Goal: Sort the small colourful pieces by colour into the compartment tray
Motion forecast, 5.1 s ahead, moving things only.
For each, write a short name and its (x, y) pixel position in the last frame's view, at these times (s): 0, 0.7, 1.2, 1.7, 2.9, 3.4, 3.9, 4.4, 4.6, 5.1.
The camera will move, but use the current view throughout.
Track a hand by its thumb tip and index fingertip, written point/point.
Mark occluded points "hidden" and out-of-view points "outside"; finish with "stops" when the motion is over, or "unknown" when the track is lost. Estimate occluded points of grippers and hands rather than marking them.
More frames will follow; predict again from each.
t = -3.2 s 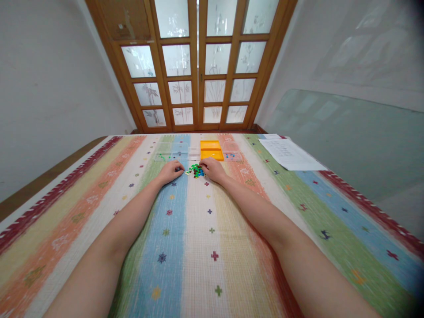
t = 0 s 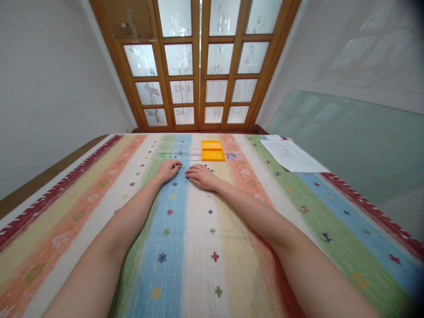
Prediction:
small white piece: hidden (190, 171) (206, 155) hidden hidden hidden hidden hidden hidden hidden
small green piece: hidden (187, 170) (187, 171) (184, 165) (161, 158) (159, 154) hidden hidden hidden hidden
left hand: (179, 166)/(183, 166) (187, 172)/(190, 171) (186, 173)/(189, 173) (184, 168)/(186, 167) (161, 156)/(159, 157) (160, 153)/(159, 153) (165, 157)/(164, 152) (180, 166)/(184, 162) stops
right hand: (190, 179)/(184, 179) (193, 175)/(189, 175) (207, 160)/(202, 157) (211, 159)/(208, 158) (207, 162)/(205, 160) (207, 165)/(205, 166) (205, 165)/(205, 166) (204, 161)/(203, 162) (204, 160)/(201, 158) (206, 159)/(202, 155)

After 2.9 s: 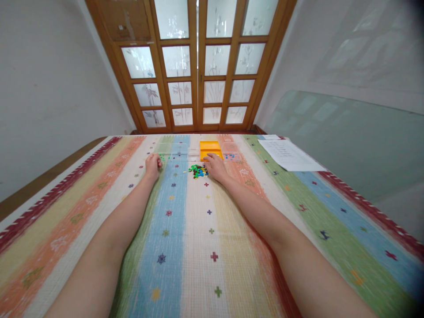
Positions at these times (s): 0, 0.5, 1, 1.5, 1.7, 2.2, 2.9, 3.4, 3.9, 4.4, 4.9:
left hand: (160, 157)/(157, 159) (158, 155)/(157, 155) (163, 158)/(162, 153) (178, 167)/(182, 163) (180, 168)/(183, 164) (180, 168)/(183, 165) (180, 168)/(184, 167) (183, 171)/(187, 170) (185, 173)/(187, 173) stops
right hand: (206, 162)/(203, 161) (206, 166)/(204, 167) (204, 166)/(203, 166) (203, 162)/(201, 163) (203, 161)/(200, 159) (204, 160)/(200, 156) (204, 171)/(202, 171) (203, 171)/(202, 171) (202, 171)/(201, 172) (200, 171)/(200, 172) (201, 165)/(199, 166)

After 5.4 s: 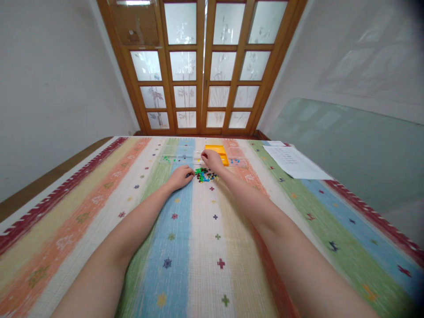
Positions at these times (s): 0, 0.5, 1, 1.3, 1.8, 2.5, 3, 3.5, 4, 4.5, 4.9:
small yellow piece: hidden hidden hidden hidden (204, 179) (206, 173) (203, 158) (199, 162) hidden hidden hidden
small yellow piece: hidden hidden hidden hidden hidden hidden hidden hidden (198, 165) (199, 164) (201, 156)
left hand: (192, 177)/(194, 177) (195, 177)/(198, 177) (201, 183)/(201, 183) (201, 183)/(202, 182) (200, 183)/(202, 183) (199, 182)/(199, 183) (188, 176)/(189, 177) (185, 178)/(189, 177) (186, 174)/(189, 175) (187, 174)/(189, 175) (193, 178)/(196, 177)
right hand: (203, 157)/(202, 158) (211, 167)/(207, 167) (212, 174)/(209, 175) (210, 177)/(208, 178) (207, 184)/(204, 184) (207, 176)/(205, 177) (204, 158)/(204, 160) (205, 165)/(204, 166) (200, 166)/(200, 166) (201, 165)/(202, 166) (202, 156)/(202, 156)

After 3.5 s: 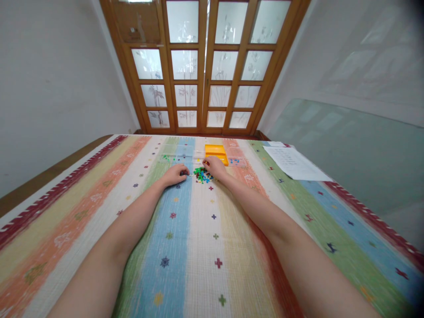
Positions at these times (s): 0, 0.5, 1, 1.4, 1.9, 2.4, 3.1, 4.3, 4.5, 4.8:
small yellow piece: hidden (198, 164) (199, 163) (200, 155) (198, 161) hidden hidden hidden hidden hidden
small red piece: hidden hidden hidden hidden (198, 177) (183, 158) (181, 155) hidden hidden hidden
small yellow piece: hidden hidden hidden hidden hidden hidden (202, 170) (203, 165) (204, 162) (199, 160)
left hand: (185, 177)/(189, 176) (185, 173)/(188, 174) (186, 173)/(189, 174) (193, 177)/(195, 177) (197, 181)/(198, 182) (183, 161)/(185, 160) (181, 159)/(182, 155) (189, 168)/(191, 167) stops
right hand: (204, 164)/(203, 165) (200, 165)/(199, 165) (201, 164)/(201, 165) (202, 155)/(201, 155) (209, 158)/(208, 159) (206, 170)/(204, 170) (205, 173)/(202, 173) (204, 168)/(203, 168) (206, 164)/(204, 164) (206, 163)/(203, 157)

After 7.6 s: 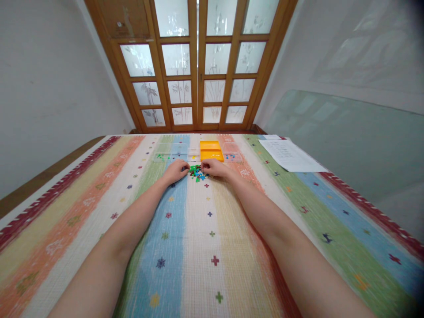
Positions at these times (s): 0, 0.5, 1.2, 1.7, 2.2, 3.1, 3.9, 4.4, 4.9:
small green piece: (189, 167) (166, 155) (162, 153) hidden hidden hidden hidden hidden hidden
small yellow piece: hidden hidden hidden (201, 167) (200, 159) (194, 158) hidden hidden hidden
small white piece: hidden hidden hidden hidden hidden (186, 172) (185, 172) (191, 160) (211, 153)
left hand: (188, 171)/(189, 171) (166, 158)/(167, 157) (162, 158)/(163, 152) (165, 158)/(166, 152) (169, 159)/(171, 153) (176, 162)/(179, 158) (176, 162)/(180, 158) (177, 163)/(180, 159) (187, 169)/(190, 168)
right hand: (205, 171)/(203, 171) (205, 170)/(204, 171) (204, 173)/(203, 173) (205, 173)/(203, 174) (203, 167)/(202, 167) (197, 159)/(196, 152) (186, 175)/(183, 176) (194, 164)/(189, 163) (213, 155)/(209, 154)

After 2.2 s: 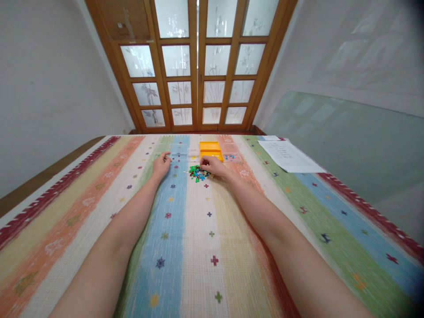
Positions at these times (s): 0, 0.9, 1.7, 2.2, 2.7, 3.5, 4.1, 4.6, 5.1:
small white piece: hidden (185, 172) (185, 172) (191, 160) (211, 154) hidden hidden hidden hidden
small red piece: hidden hidden hidden hidden hidden (193, 171) (183, 161) (173, 157) (177, 157)
left hand: (169, 159)/(170, 154) (176, 162)/(179, 158) (176, 163)/(179, 159) (176, 163)/(180, 159) (187, 169)/(189, 169) (191, 174)/(193, 173) (183, 163)/(183, 162) (173, 157)/(173, 156) (178, 161)/(178, 152)
right hand: (202, 168)/(202, 167) (197, 159)/(195, 153) (186, 176)/(183, 177) (194, 165)/(189, 163) (213, 156)/(209, 155) (210, 159)/(207, 159) (207, 160)/(205, 162) stops

